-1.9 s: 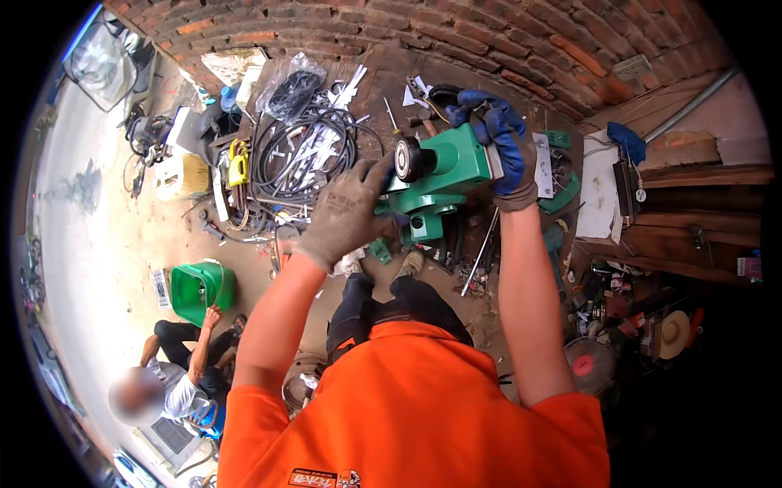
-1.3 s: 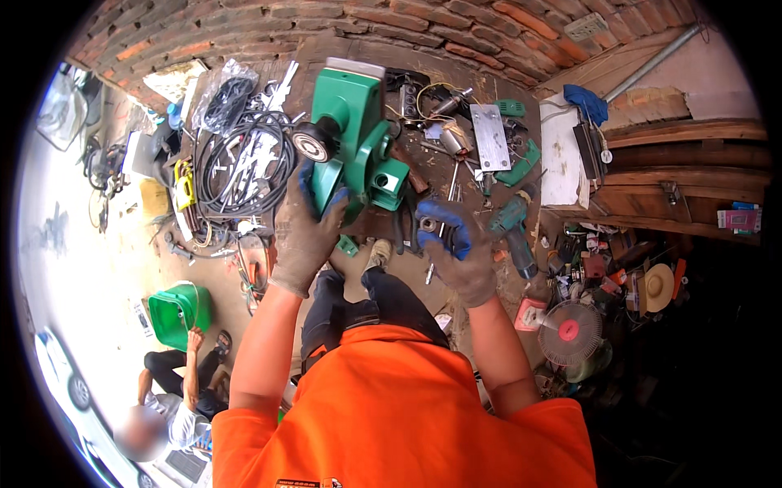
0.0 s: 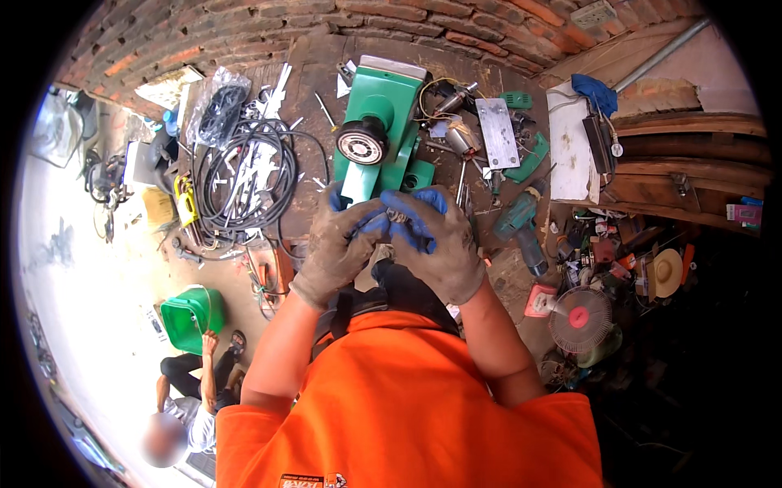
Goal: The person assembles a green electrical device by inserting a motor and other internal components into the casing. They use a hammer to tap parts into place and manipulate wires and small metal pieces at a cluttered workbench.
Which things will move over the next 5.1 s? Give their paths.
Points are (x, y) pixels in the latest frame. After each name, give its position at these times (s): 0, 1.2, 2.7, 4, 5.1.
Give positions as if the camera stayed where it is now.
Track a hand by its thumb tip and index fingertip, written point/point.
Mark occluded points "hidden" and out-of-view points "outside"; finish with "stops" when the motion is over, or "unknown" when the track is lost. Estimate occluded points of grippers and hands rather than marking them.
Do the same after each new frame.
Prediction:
green planer housing: (381, 132) (315, 195) (404, 152) stops
small metal brush holder: (398, 216) (444, 213) (435, 216) (424, 209) (420, 212)
left hand: (383, 231)/(381, 203) (302, 250)/(291, 220) (387, 229)/(369, 202) (388, 227)/(367, 196) (381, 228)/(364, 199)
right hand: (395, 236)/(393, 193) (438, 229)/(441, 202) (428, 231)/(437, 205) (415, 220)/(433, 197) (412, 228)/(432, 198)

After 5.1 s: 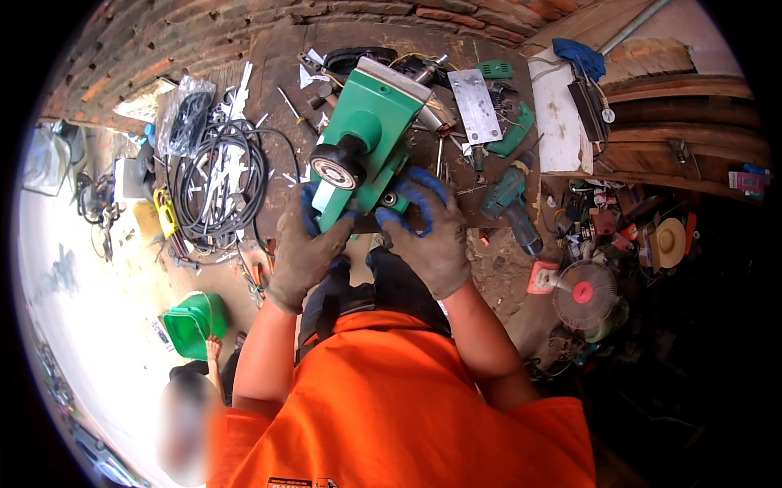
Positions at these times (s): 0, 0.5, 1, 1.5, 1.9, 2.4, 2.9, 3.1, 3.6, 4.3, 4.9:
green planer housing: (369, 137) (361, 147) (306, 157) (231, 220) (282, 167) (312, 145) (317, 158) (318, 159) (315, 159) (312, 134) (304, 134)
small metal brush holder: (390, 199) (386, 204) (365, 205) (345, 205) (328, 206) (353, 197) (354, 209) (356, 210) (356, 207) (344, 169) (333, 167)
wooden-handled hammer: (328, 100) (328, 100) (328, 100) (328, 100) (328, 100) (328, 100) (328, 100) (328, 100) (328, 100) (389, 99) (456, 104)
left hand: (348, 220)/(329, 191) (344, 222)/(330, 192) (305, 227)/(290, 202) (260, 285)/(241, 258) (293, 238)/(277, 218) (318, 230)/(301, 202) (317, 238)/(300, 209) (319, 239)/(302, 213) (317, 237)/(299, 212) (300, 189)/(294, 175) (291, 186)/(285, 173)
right hand: (382, 217)/(402, 182) (379, 217)/(390, 194) (349, 222)/(357, 194) (289, 269)/(290, 247) (331, 236)/(330, 194) (355, 215)/(357, 183) (352, 223)/(360, 192) (353, 226)/(360, 197) (355, 226)/(360, 192) (369, 147)/(370, 117) (451, 128)/(442, 119)

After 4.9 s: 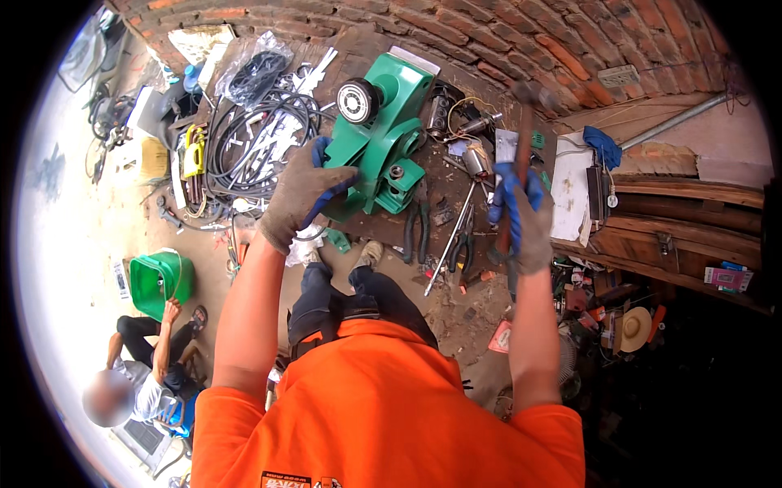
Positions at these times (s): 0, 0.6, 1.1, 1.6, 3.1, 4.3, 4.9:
green planer housing: (381, 134) (387, 138) (390, 137) (387, 137) (388, 139) (361, 120) (339, 141)
wooden-handled hammer: (522, 159) (497, 198) (448, 189) (455, 181) (441, 217) (496, 182) (487, 229)
left hand: (354, 174)/(346, 161) (359, 178)/(350, 163) (361, 181)/(350, 164) (360, 180)/(348, 163) (360, 192)/(350, 173) (343, 144)/(343, 136) (324, 113)/(332, 119)
right hand: (506, 175)/(496, 166) (508, 231)/(510, 197) (483, 223)/(474, 176) (489, 222)/(482, 173) (471, 254)/(468, 208) (491, 214)/(491, 179) (484, 248)/(478, 223)

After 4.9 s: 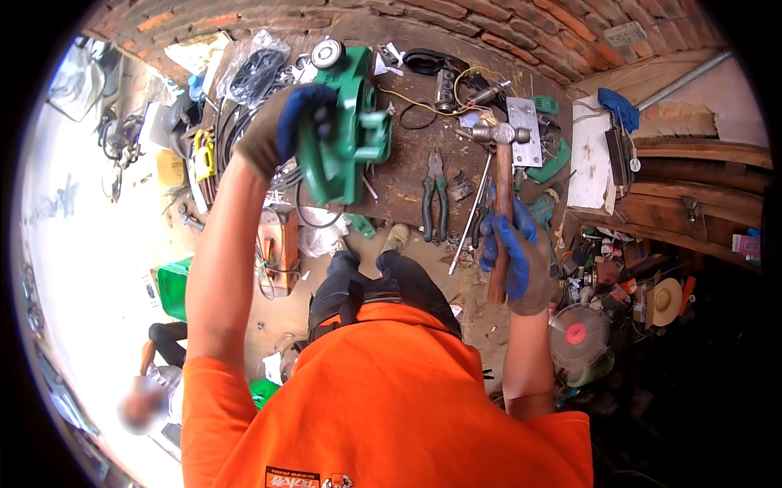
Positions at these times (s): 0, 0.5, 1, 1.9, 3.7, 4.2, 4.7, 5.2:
green planer housing: (342, 124) (368, 151) (373, 158) (372, 156) (362, 156) stops
wooden-handled hammer: (503, 198) (497, 246) (471, 243) (379, 239) (377, 273) (400, 239) (389, 234) (410, 235)
large dark green-handled pliers: (435, 192) (435, 192) (435, 192) (435, 192) (359, 234) (367, 234) (365, 229) (361, 227)
left hand: (321, 98)/(330, 104) (360, 151)/(353, 151) (360, 142)/(349, 117) (331, 171)/(344, 140) (358, 228)/(367, 220) (364, 231)/(346, 207) (350, 236)/(334, 205) (342, 234)/(315, 201)
right hand: (502, 219)/(494, 193) (488, 262)/(486, 252) (451, 257)/(459, 260) (375, 237)/(372, 225) (350, 283)/(357, 282) (398, 243)/(383, 239) (387, 241)/(391, 219) (403, 240)/(401, 226)

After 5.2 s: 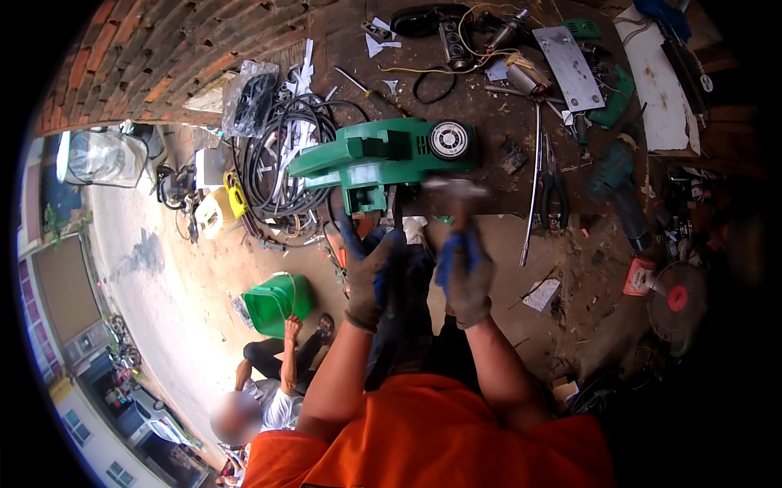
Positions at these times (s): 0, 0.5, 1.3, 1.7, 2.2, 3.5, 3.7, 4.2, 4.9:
green planer housing: (381, 159) (381, 159) (381, 159) (381, 159) (381, 159) (381, 159) (381, 159) (381, 159) (299, 175)
wooden-handled hammer: (461, 228) (436, 239) (427, 236) (480, 219) (444, 223) (420, 234) (421, 240) (459, 295) (455, 164)
large dark green-handled pliers: (395, 234) (388, 228) (381, 229) (379, 229) (378, 226) (379, 232) (378, 232) (450, 232) (457, 141)
left hand: (388, 240)/(354, 209) (389, 228)/(351, 201) (384, 233)/(348, 205) (378, 227)/(347, 206) (379, 228)/(343, 203) (391, 238)/(348, 205) (391, 240)/(359, 214) (394, 227)/(375, 181) (251, 172)/(264, 158)
right hand: (452, 236)/(449, 219) (442, 243)/(441, 216) (439, 241)/(434, 218) (469, 231)/(466, 207) (457, 232)/(453, 210) (440, 246)/(437, 223) (429, 259)/(429, 242) (439, 294)/(457, 272) (439, 177)/(469, 169)

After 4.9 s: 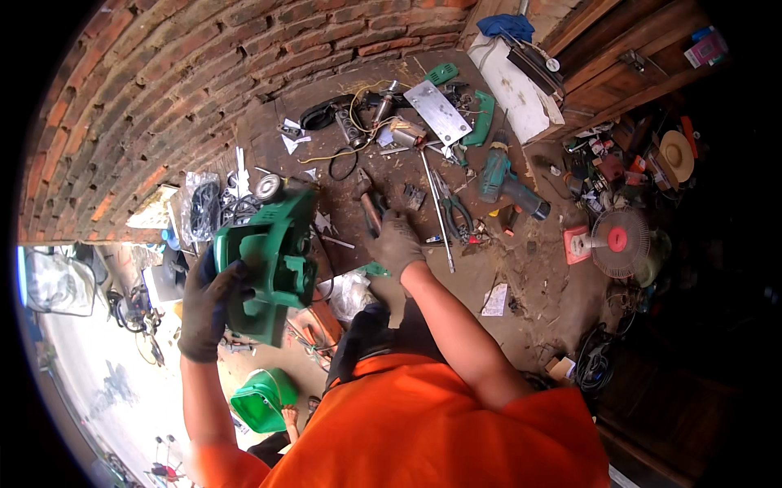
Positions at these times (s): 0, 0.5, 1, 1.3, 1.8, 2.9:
green planer housing: (269, 256) (283, 288) (309, 256) (310, 236) (303, 221) (317, 207)
wooden-handled hammer: (374, 217) (395, 168) stops
left hand: (235, 260)/(238, 250) (220, 267)/(243, 250) (252, 253)/(251, 235) (344, 257)/(310, 218) (296, 243)/(270, 196) (309, 225)/(303, 197)
right hand: (366, 233)/(386, 219) (372, 270)/(376, 223) (349, 304)/(353, 217) (349, 299)/(352, 224) (463, 180)/(469, 158) (425, 191)/(385, 197)

